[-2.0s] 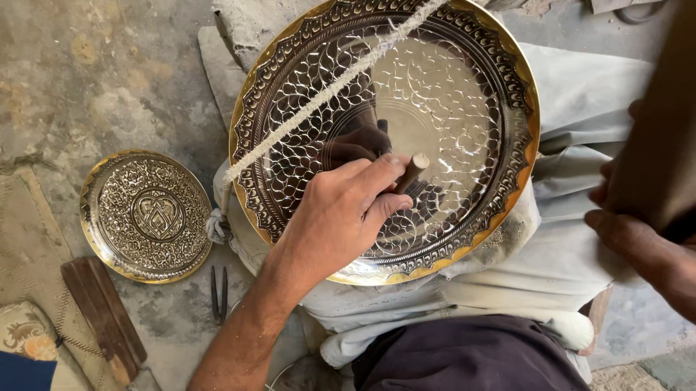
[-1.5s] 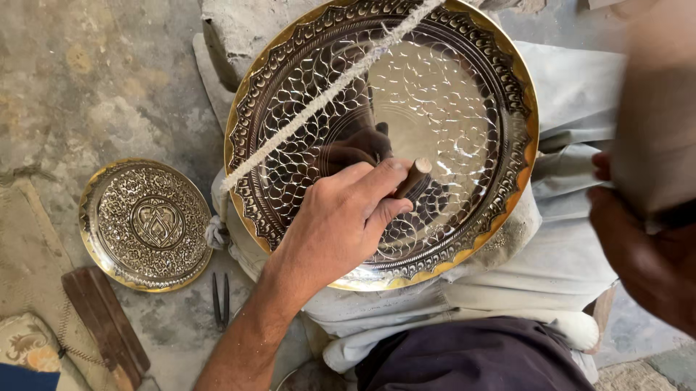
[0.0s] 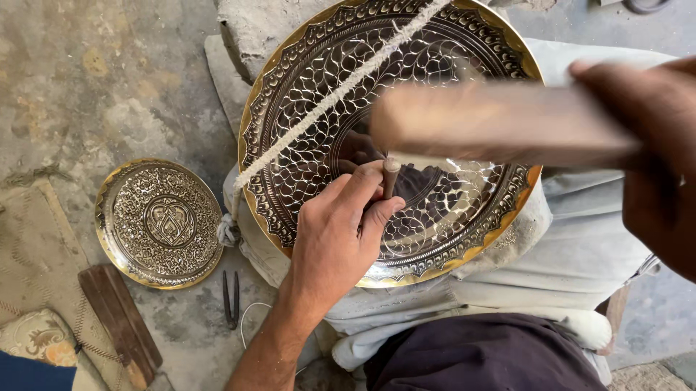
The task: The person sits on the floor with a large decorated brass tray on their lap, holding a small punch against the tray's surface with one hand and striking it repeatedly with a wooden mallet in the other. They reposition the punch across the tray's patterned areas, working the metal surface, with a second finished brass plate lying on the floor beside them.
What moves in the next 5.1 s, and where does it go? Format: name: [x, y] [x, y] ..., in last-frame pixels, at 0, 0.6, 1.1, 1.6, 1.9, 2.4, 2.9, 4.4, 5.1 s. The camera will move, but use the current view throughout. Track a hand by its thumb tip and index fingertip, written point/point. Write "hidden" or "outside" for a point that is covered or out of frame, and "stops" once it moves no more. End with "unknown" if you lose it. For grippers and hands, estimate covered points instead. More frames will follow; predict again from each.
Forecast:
small wooden-handled punch: [389, 179] [396, 181] [400, 182] [403, 184] [399, 192] [384, 197] [390, 190] [382, 198] [380, 210]
flat wooden mallet: [511, 125] [520, 136] [573, 143] [547, 164] [530, 174] [507, 155] [601, 87] [572, 114] [495, 165]
left hand: [403, 201]/[390, 167] [408, 206]/[394, 174] [407, 206]/[398, 168] [409, 209]/[402, 168] [408, 209]/[404, 168] [398, 214]/[385, 177] [399, 214]/[385, 179] [394, 215]/[381, 179] [393, 220]/[379, 186]
right hand: [617, 161]/[600, 106] [649, 177]/[594, 118] [651, 181]/[598, 118] [647, 195]/[606, 134] [629, 192]/[603, 133] [628, 155]/[601, 107] [637, 164]/[587, 105] [613, 175]/[561, 127] [604, 169]/[553, 115]

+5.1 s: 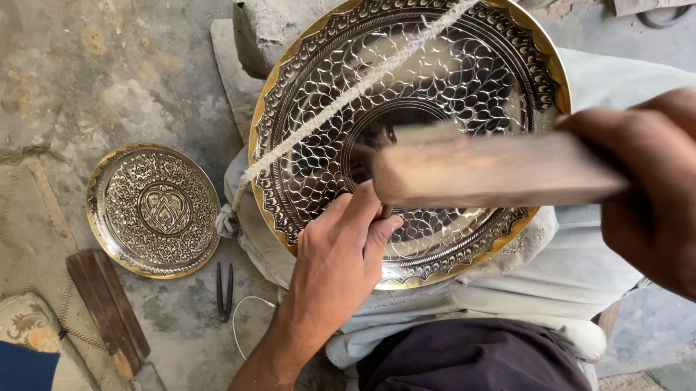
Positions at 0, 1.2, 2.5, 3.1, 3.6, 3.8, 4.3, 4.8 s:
small wooden-handled punch: [387, 210] [393, 206] [405, 200] [256, 309] [272, 308] [274, 297] [384, 212] [393, 218]
flat wooden mallet: [506, 171] [500, 171] [556, 147] outside [679, 192] [668, 193] [656, 180] [471, 98]
left hand: [400, 220]/[388, 186] [400, 229]/[391, 185] [402, 231]/[400, 187] [283, 306]/[252, 294] [301, 307]/[272, 291] [306, 296]/[274, 279] [403, 216]/[382, 206] [418, 221]/[391, 211]
right hand: [617, 182]/[570, 124] [581, 189]/[574, 139] [609, 207]/[579, 152] [649, 220]/[655, 211] [630, 207]/[635, 189] [622, 209]/[626, 189] [616, 208]/[634, 183] [568, 133]/[541, 47]

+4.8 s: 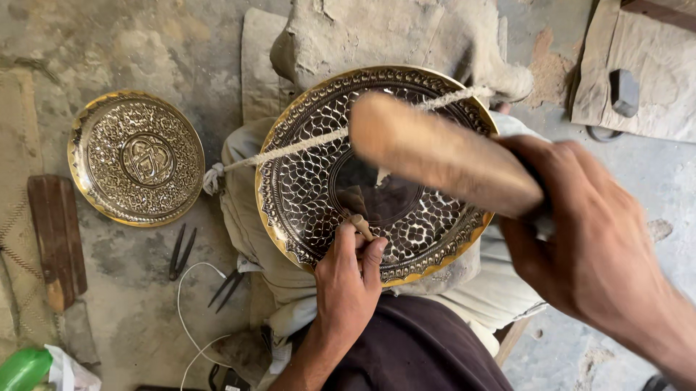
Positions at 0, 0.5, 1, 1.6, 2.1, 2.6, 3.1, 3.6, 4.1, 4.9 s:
small wooden-handled punch: [364, 230] [364, 234] [366, 236] [371, 240] [374, 238] [396, 233] [403, 236] [407, 238] stops
flat wooden mallet: [451, 159] [415, 191] [418, 191] [449, 216] [447, 215] [501, 208] [482, 222] [513, 218] [529, 229] [524, 241]
left hand: [383, 239]/[364, 224] [382, 243]/[366, 234] [384, 243]/[367, 237] [386, 247]/[372, 242] [387, 246]/[374, 234] [403, 252]/[398, 226] [405, 257]/[403, 227] [405, 257]/[407, 228] [403, 257]/[408, 229] [399, 261]/[406, 233]
right hand: [509, 207]/[508, 141] [501, 201]/[480, 161] [519, 219]/[485, 176] [524, 215]/[493, 176] [535, 226]/[503, 184] [570, 235]/[544, 179] [551, 257]/[540, 202] [554, 279]/[540, 224] [555, 284]/[557, 228] [540, 297]/[540, 247]

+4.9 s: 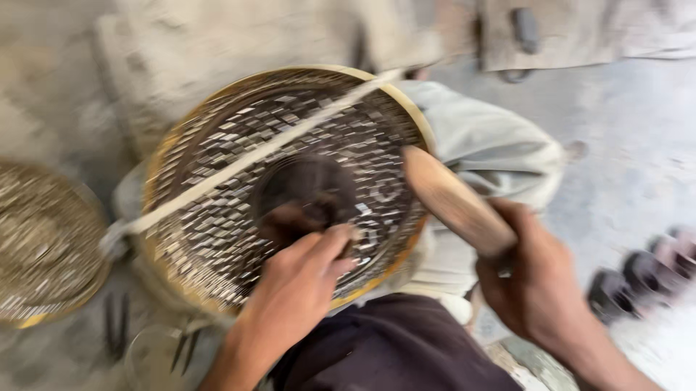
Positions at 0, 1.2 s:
small wooden-handled punch: [349, 243] [184, 293]
flat wooden mallet: [462, 206] [518, 228]
left hand: [348, 264]/[346, 234] [217, 291]/[193, 272]
right hand: [489, 258]/[477, 210] [489, 242]/[507, 225]

